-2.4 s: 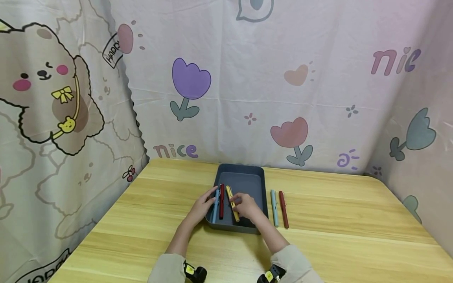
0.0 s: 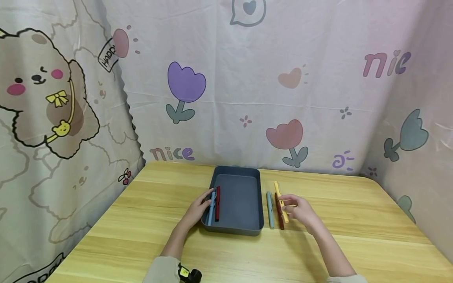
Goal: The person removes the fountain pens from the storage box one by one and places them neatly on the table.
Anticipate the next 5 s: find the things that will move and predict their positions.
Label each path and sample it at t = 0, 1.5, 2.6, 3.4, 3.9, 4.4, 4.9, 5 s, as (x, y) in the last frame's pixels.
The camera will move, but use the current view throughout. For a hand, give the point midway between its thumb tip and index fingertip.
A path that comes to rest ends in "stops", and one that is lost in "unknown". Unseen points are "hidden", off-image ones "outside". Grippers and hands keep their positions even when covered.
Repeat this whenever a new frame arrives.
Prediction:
yellow fountain pen: (281, 202) (292, 210) stops
right hand: (278, 206) (288, 214) stops

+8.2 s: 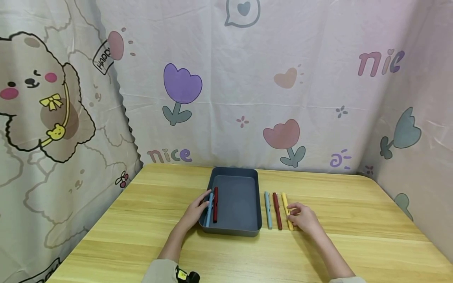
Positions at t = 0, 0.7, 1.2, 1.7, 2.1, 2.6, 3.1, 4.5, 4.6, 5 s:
right hand: (285, 216) (286, 215) (281, 210) (259, 203) (237, 202) (219, 205) (209, 209) (214, 211) stops

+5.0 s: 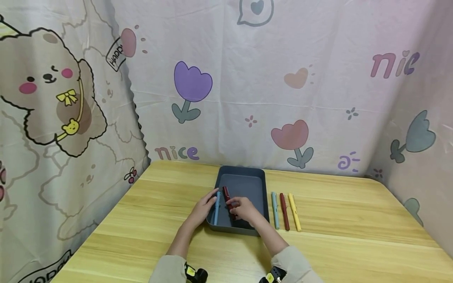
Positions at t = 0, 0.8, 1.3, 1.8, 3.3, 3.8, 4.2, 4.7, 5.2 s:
dark red fountain pen: (229, 203) (238, 203) (251, 203) (267, 202) (299, 206) (304, 208) (305, 211) stops
right hand: (224, 210) (234, 209) (248, 209) (265, 208) (298, 213) (302, 215) (303, 217) stops

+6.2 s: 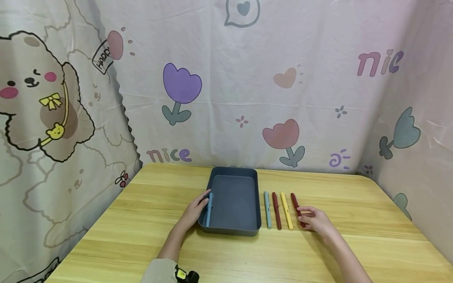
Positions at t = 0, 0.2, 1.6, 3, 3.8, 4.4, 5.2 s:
right hand: (296, 216) (296, 216) (296, 218) (296, 219) (296, 219) (297, 218) (282, 209)

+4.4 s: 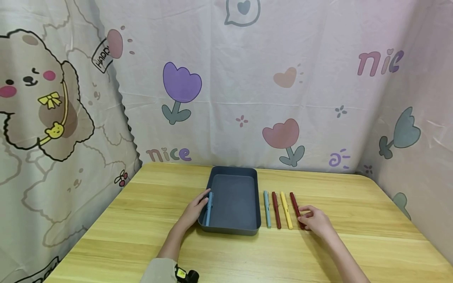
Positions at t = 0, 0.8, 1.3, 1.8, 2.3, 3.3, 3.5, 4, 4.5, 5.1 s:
blue fountain pen: (209, 209) (209, 209) (209, 209) (209, 209) (209, 209) (209, 209) (210, 209) (218, 207) stops
right hand: (297, 217) (281, 208) (257, 204) (233, 206) (212, 211) (201, 215) (203, 216) (212, 215) (216, 213) (216, 214)

